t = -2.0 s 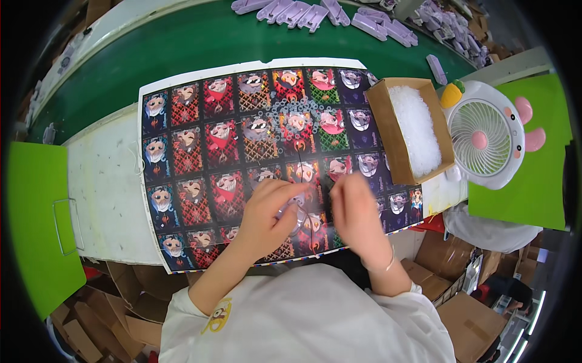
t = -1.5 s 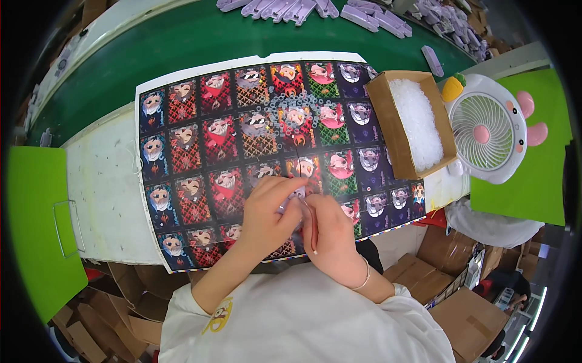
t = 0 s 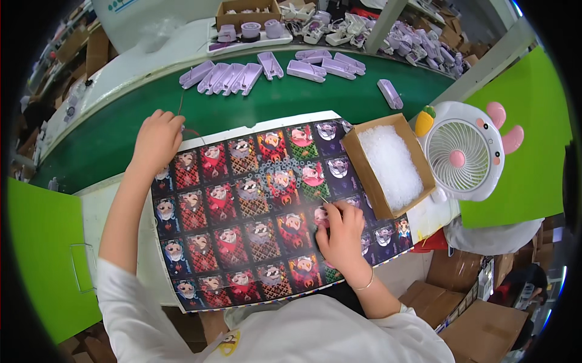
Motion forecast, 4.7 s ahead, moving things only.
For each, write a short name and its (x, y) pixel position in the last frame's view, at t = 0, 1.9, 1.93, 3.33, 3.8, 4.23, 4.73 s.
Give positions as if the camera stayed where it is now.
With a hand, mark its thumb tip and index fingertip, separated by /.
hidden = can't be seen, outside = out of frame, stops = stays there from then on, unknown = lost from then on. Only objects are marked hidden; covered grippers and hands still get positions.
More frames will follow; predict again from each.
left hand: (177, 133)/(180, 122) (208, 205)/(210, 201) (208, 205)/(211, 202) (215, 207)/(216, 204) stops

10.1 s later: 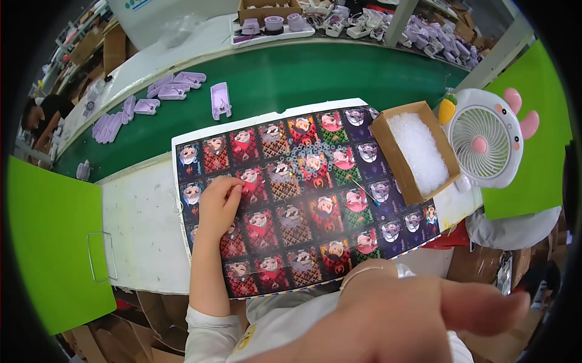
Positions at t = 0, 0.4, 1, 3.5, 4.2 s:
round lilac plastic housing with wires: hidden (431, 86) (431, 86) (431, 86) (405, 91)
left hand: (238, 188)/(239, 184) (232, 191)/(233, 189) (239, 187)/(240, 184) (110, 362)/(99, 339) (200, 234)/(201, 223)
right hand: (509, 309)/(461, 336) (517, 316)/(492, 336) outside (533, 210)/(533, 180) (395, 78)/(400, 72)

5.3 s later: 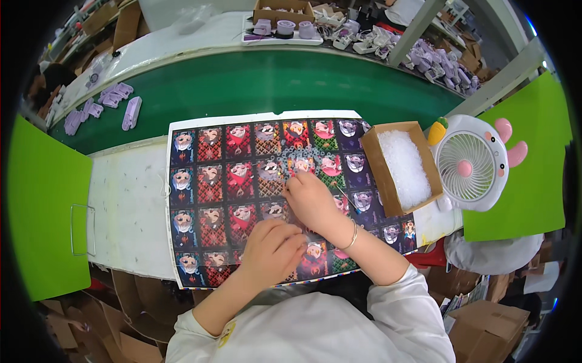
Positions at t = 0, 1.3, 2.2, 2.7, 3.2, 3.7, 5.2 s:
round lilac plastic housing with wires: hidden (289, 223) (293, 234) stops
thin metal pick with blue handle: (350, 201) (350, 201) (350, 201) (350, 201) (350, 201) (350, 201) (301, 229)
left hand: (300, 250)/(304, 237) (303, 251)/(308, 234) (286, 226)/(296, 210) (293, 225)/(297, 210) (290, 224)/(297, 211) stops
right hand: (287, 194)/(289, 189) (303, 254)/(314, 251) (301, 226)/(296, 219) (302, 223)/(297, 217) (304, 221)/(298, 216) (303, 222)/(299, 217) (303, 241)/(307, 233)

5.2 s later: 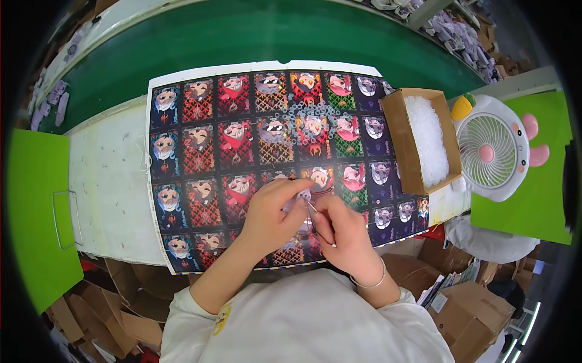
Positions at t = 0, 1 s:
right hand: (313, 220)/(319, 211) (320, 215)/(315, 197)

